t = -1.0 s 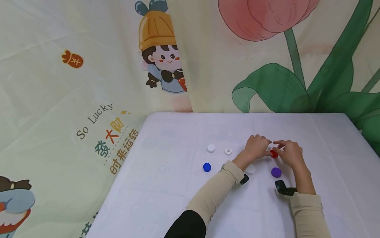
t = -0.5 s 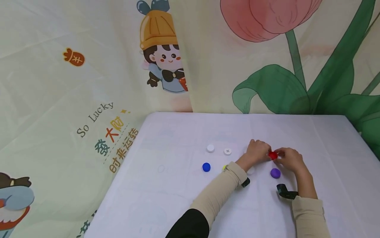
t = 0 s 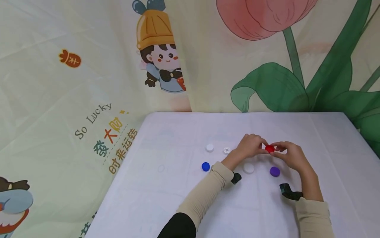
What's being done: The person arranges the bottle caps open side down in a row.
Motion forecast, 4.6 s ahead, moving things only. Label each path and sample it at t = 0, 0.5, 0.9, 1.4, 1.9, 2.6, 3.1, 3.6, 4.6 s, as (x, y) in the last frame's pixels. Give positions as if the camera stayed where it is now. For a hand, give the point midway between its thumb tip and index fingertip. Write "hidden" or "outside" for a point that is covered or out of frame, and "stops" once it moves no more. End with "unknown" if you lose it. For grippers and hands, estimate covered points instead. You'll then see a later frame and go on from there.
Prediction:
red bottle cap: (270, 149) (263, 142) (256, 151) (255, 153) (253, 154) (250, 150) (252, 153) (252, 154) (255, 152)
left hand: (256, 149) (249, 142) (242, 151) (241, 151) (239, 153) (236, 149) (239, 153) stops
right hand: (259, 149) (253, 142) (248, 152) stops

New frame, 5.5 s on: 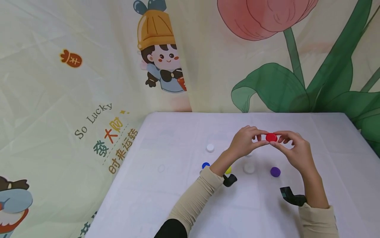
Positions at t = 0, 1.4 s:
red bottle cap: (271, 138) (273, 154)
left hand: (256, 138) (258, 155)
right hand: (262, 138) (263, 155)

